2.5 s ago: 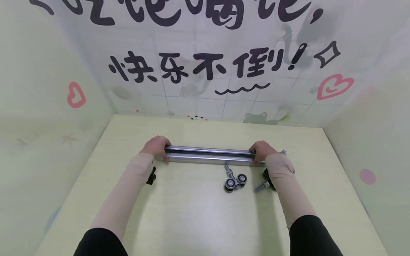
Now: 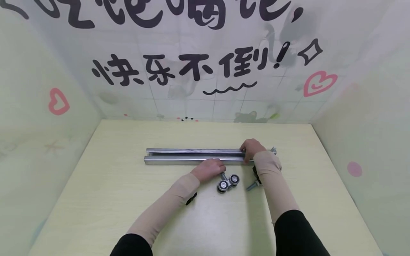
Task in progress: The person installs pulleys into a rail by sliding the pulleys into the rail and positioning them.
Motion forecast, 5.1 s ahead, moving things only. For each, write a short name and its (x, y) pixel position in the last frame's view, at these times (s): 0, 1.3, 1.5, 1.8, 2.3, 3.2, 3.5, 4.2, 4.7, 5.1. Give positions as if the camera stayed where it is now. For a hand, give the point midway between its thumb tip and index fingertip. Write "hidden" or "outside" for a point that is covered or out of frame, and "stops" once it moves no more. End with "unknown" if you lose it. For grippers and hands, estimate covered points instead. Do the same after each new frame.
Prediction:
four-wheel metal pulley with bolt: (227, 182) (232, 193) (232, 192) (232, 192) (227, 192) (214, 187) stops
left hand: (217, 170) (230, 185) (230, 186) (231, 186) (225, 184) (210, 182) (210, 184) stops

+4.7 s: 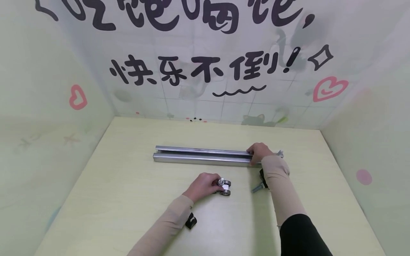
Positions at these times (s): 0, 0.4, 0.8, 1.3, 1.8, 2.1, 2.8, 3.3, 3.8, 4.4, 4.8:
four-wheel metal pulley with bolt: (222, 186) (222, 186) (221, 186) (211, 180) (193, 173) (182, 171) (164, 170) (152, 169) (143, 165) (141, 157) (144, 153)
left hand: (217, 186) (216, 185) (216, 185) (205, 179) (186, 173) (175, 170) (156, 169) (145, 168) (137, 162) (133, 153) (136, 149)

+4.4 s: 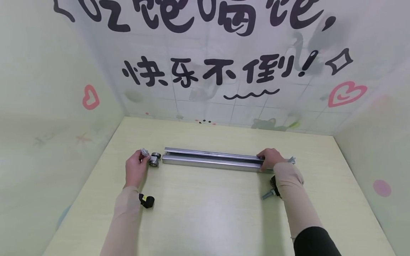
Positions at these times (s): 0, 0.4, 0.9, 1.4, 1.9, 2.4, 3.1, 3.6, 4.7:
four-wheel metal pulley with bolt: (151, 159) (153, 154) (156, 152) (160, 151) (163, 150) (165, 151) (177, 152) (182, 152) (181, 153)
left hand: (143, 154) (145, 150) (151, 149) (156, 150) (159, 150) (162, 151) (172, 153) (178, 154) (176, 158)
right hand: (253, 163) (253, 163) (253, 163) (253, 163) (253, 163) (253, 163) (253, 163) (253, 163) (241, 157)

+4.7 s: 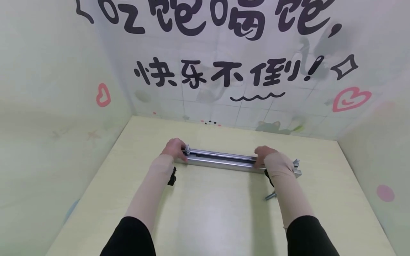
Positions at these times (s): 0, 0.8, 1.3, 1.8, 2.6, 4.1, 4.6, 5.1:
four-wheel metal pulley with bolt: (188, 151) (188, 152) (187, 153) (191, 154) (206, 155) (229, 158) (236, 158) (239, 159)
right hand: (246, 158) (182, 147) (184, 147) (189, 148) (204, 147) (229, 152) (234, 154) (237, 155)

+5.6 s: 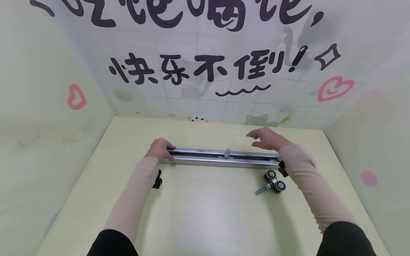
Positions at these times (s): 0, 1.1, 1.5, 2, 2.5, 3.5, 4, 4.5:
four-wheel metal pulley with bolt: (272, 183) (272, 183) (272, 183) (272, 183) (272, 183) (275, 182) (262, 187) (246, 189)
left hand: (170, 155) (171, 155) (172, 155) (200, 160) (254, 186) (250, 191) (236, 192) (220, 194)
right hand: (245, 140) (274, 160) stops

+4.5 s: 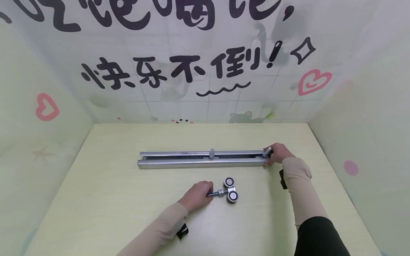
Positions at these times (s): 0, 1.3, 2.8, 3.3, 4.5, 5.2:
left hand: (206, 196) (215, 188) (229, 190) (228, 190) (216, 191) (216, 192)

